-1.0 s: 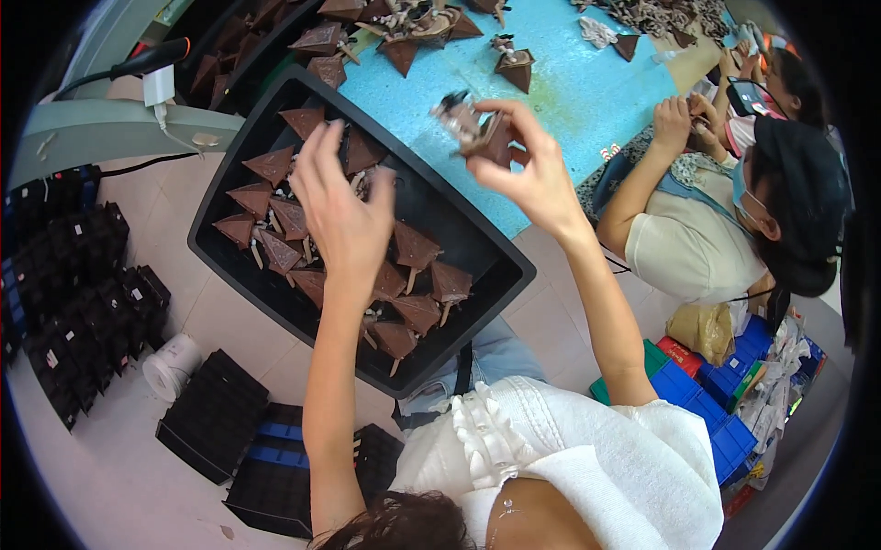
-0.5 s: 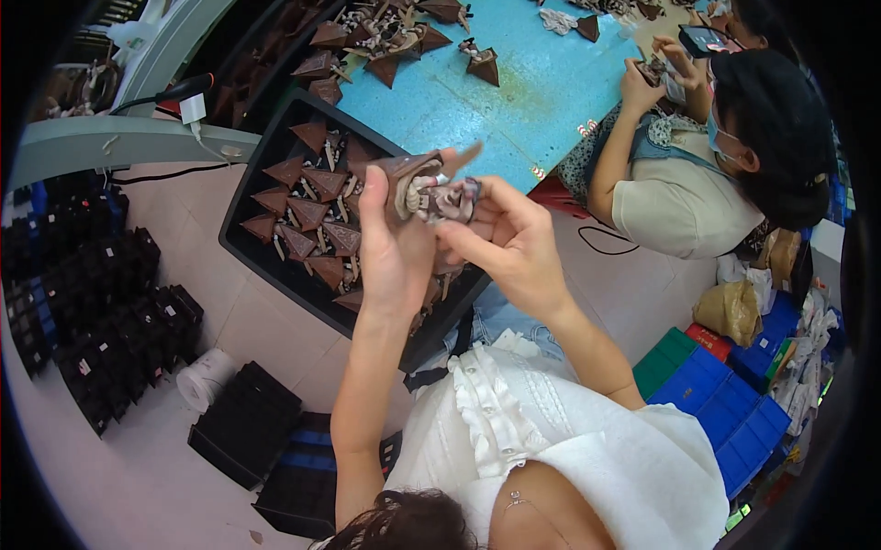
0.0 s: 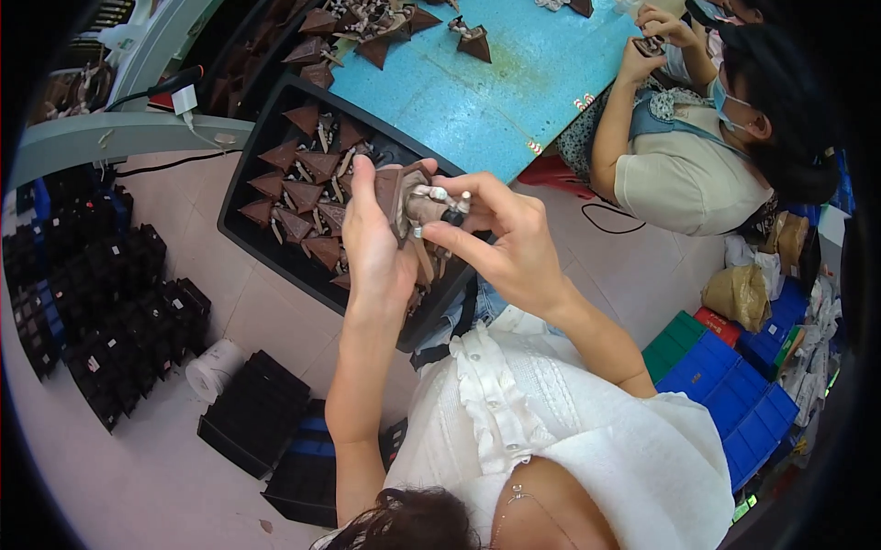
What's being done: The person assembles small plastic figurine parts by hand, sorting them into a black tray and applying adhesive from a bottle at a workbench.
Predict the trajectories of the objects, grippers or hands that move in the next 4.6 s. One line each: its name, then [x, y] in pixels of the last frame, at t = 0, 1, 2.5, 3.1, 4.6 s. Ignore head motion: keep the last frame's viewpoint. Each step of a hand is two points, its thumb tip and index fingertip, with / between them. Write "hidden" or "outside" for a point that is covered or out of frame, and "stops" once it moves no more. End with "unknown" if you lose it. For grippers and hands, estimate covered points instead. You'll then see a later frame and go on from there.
figurine with brown pyramid base: [417, 202] [396, 171] [383, 154] stops
figurine with brown pyramid base: [472, 41] [472, 41] [472, 41] [447, 79] [401, 213]
left hand: [352, 159]/[413, 162] [386, 174]/[378, 163] [358, 151]/[362, 122] [412, 154]/[391, 94] [363, 165]/[366, 156]
right hand: [439, 247]/[437, 200] [420, 189]/[428, 171] [424, 186]/[421, 176] [440, 85]/[451, 89] [417, 257]/[440, 208]

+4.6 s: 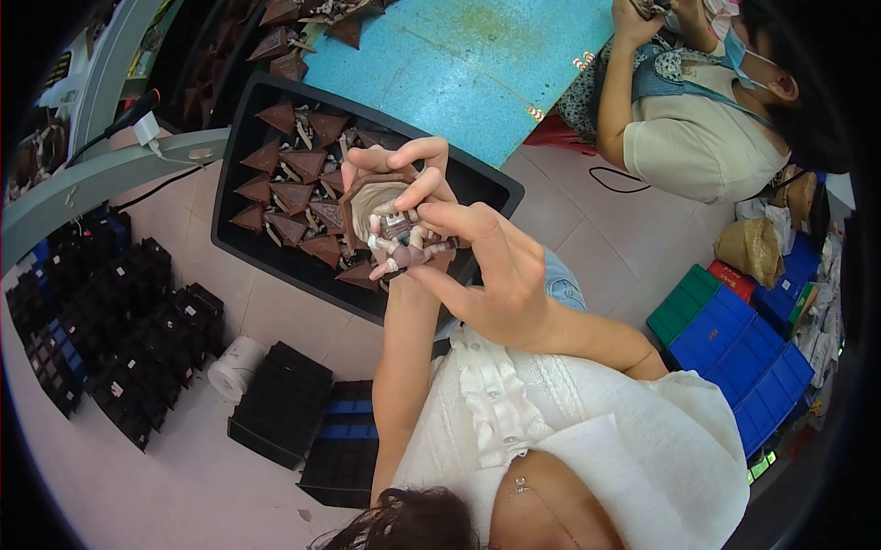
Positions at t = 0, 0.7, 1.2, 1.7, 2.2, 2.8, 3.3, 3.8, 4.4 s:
figurine with brown pyramid base: [391, 220] [422, 173] [431, 160] [410, 162] stops
figurine with brown pyramid base: hidden hidden hidden outside [383, 135] [414, 183] [416, 210] [438, 197] [455, 185]
left hand: [344, 165]/[343, 159] [403, 186]/[394, 156] [418, 172]/[404, 139] [404, 173]/[383, 146] [340, 120]/[377, 100] [357, 137]/[416, 142] [361, 155]/[401, 159] [394, 177]/[427, 167] [451, 190]/[437, 184]
right hand: [416, 261]/[432, 211] [457, 182]/[462, 177] [454, 169]/[447, 175] [366, 14]/outside [431, 156]/[424, 106] [456, 202]/[433, 191] [443, 242]/[449, 209] [475, 219]/[480, 187] [479, 207]/[489, 198]

